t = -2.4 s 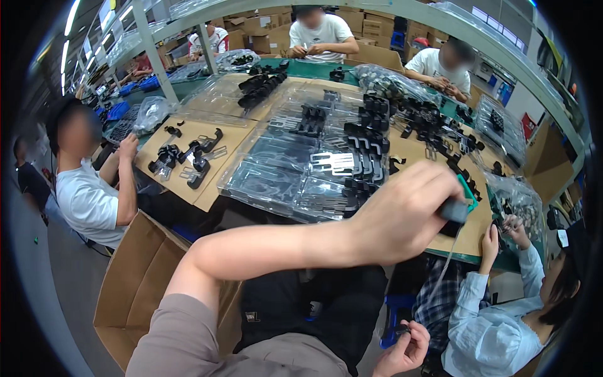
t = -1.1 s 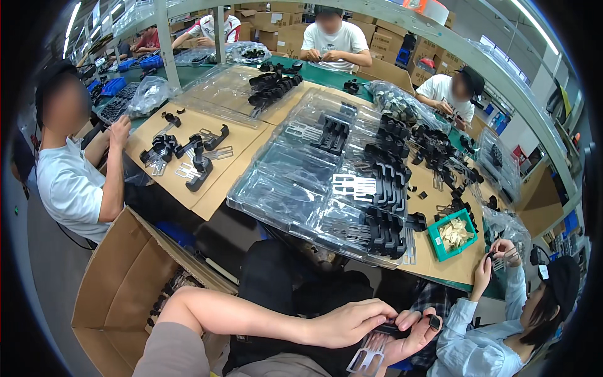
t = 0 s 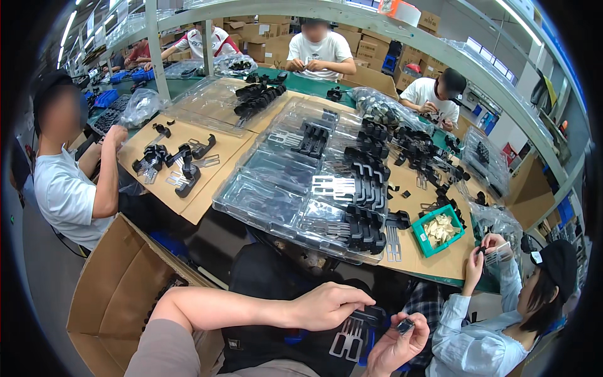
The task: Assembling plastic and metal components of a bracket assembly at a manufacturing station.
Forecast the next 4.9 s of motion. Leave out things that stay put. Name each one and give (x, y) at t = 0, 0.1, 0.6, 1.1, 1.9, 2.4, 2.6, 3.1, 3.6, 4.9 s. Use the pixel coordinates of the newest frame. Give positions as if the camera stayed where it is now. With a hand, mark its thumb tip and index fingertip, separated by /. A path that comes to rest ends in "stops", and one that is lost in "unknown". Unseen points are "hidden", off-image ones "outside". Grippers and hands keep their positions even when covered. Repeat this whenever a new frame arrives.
small black pad: (404, 326) (404, 324) (392, 311) (383, 304) (377, 303) (374, 302) hidden hidden hidden hidden
left hand: (352, 306)/(372, 303) (352, 307)/(372, 303) (348, 305)/(369, 301) (340, 293)/(364, 283) (337, 296)/(359, 290) (337, 296)/(356, 292) stops
right hand: (403, 327)/(411, 324) (404, 325)/(414, 322) (398, 312)/(405, 309) (384, 315)/(396, 302) (370, 312)/(386, 293) (369, 309)/(383, 292) (368, 309)/(382, 291) (368, 308)/(381, 291) (366, 309)/(379, 291) (364, 307)/(376, 290)

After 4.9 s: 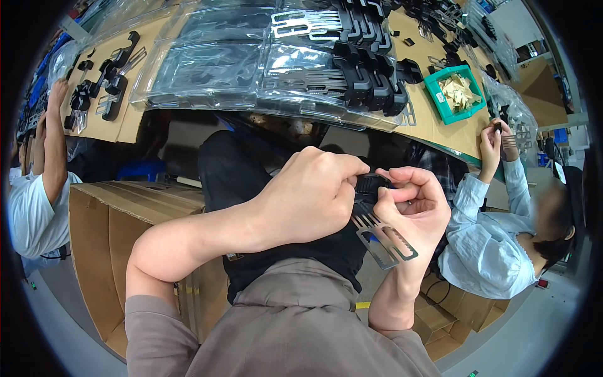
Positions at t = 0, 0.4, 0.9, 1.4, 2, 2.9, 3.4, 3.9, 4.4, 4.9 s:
left hand: (337, 184)/(362, 172) (342, 185)/(360, 175) (351, 187)/(361, 178) (346, 186)/(366, 179) (348, 185)/(369, 175) (342, 186)/(365, 176) (358, 183)/(361, 177) stops

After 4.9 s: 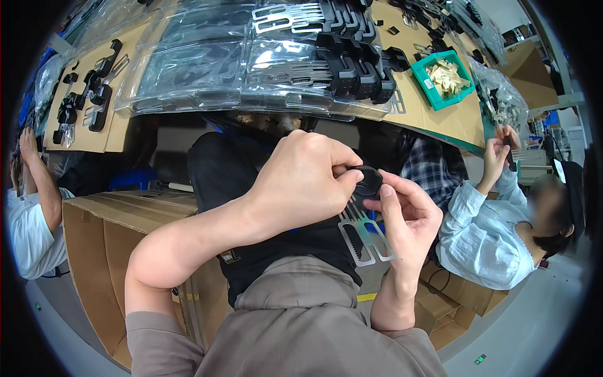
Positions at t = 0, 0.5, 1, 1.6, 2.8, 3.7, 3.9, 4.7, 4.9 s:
black plastic bracket with slotted metal plate: (360, 204) (359, 213) (358, 210) (349, 201) (335, 207) (346, 217) (352, 218) (380, 197) (371, 196)
left hand: (345, 178)/(348, 172) (346, 178)/(348, 170) (344, 179)/(344, 177) (344, 171)/(349, 159) (344, 171)/(350, 160) (352, 183)/(365, 166) (351, 189)/(365, 168) (348, 178)/(366, 156) (345, 169)/(366, 151)
right hand: (379, 192)/(383, 175) (379, 191)/(379, 176) (371, 189)/(375, 185) (366, 180)/(373, 179) (366, 191)/(372, 179) (370, 194)/(382, 184) (372, 195)/(382, 190) (396, 179)/(411, 174) (399, 171)/(418, 159)

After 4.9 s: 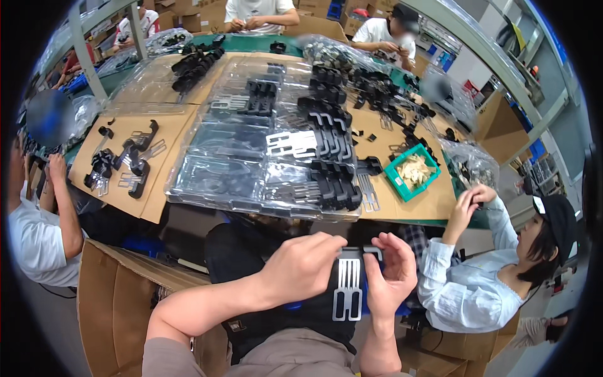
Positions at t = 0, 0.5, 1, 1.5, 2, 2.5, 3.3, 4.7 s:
black plastic bracket with slotted metal plate: (350, 271) (344, 270) (343, 270) (339, 275) (337, 289) (347, 291) (338, 271) (369, 176)
left hand: (330, 254)/(344, 241) (328, 250)/(338, 236) (326, 254)/(333, 240) (322, 259)/(326, 245) (324, 275)/(334, 261) (328, 282)/(341, 269) (331, 279)/(338, 258) (337, 311)/(355, 305)
right hand: (370, 252)/(382, 241) (365, 260)/(371, 246) (364, 266)/(372, 251) (362, 273)/(370, 255) (350, 276)/(354, 256) (353, 276)/(353, 257) (331, 297)/(337, 275) (363, 193)/(374, 184)

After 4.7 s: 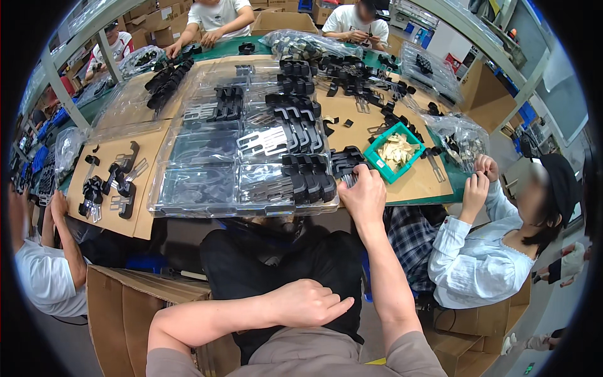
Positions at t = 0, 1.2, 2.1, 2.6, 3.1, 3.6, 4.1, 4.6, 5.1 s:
stack of black brackets with metal plates: (346, 164) (344, 258) (333, 255) (340, 276) (344, 283) (344, 279) (332, 281) (331, 283) (325, 284)
left hand: (332, 307)/(349, 299) (341, 275)/(346, 237) (327, 264)/(331, 245) (327, 275)/(333, 261) (332, 283)/(344, 268) (331, 271)/(347, 251) (319, 270)/(344, 247) (321, 273)/(347, 243) (310, 271)/(344, 252)
right hand: (346, 183)/(357, 172) (346, 271)/(358, 257) (341, 277)/(349, 266) (348, 276)/(361, 248) (350, 276)/(361, 247) (347, 271)/(358, 244) (341, 276)/(348, 249) (342, 275)/(346, 242) (333, 278)/(339, 248)

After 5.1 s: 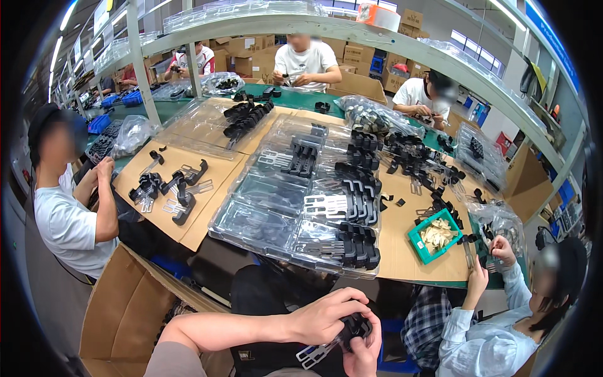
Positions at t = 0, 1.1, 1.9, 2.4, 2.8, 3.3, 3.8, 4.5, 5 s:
stack of black brackets with metal plates: (347, 335) (381, 310) (378, 308) (379, 305) (381, 308) (377, 299) (375, 309) (374, 310) (353, 270)
left hand: (334, 322)/(369, 313) (352, 326)/(366, 310) (354, 321)/(364, 305) (352, 315)/(364, 302) (352, 316)/(366, 306) (356, 316)/(365, 304) (350, 313)/(362, 300) (349, 320)/(363, 307) (322, 289)/(333, 280)
right hand: (352, 333)/(365, 309) (364, 329)/(390, 320) (387, 323)/(396, 313) (389, 323)/(395, 313) (402, 322)/(412, 297) (390, 321)/(405, 298) (385, 322)/(402, 296) (386, 321)/(398, 297) (423, 307)/(420, 278)

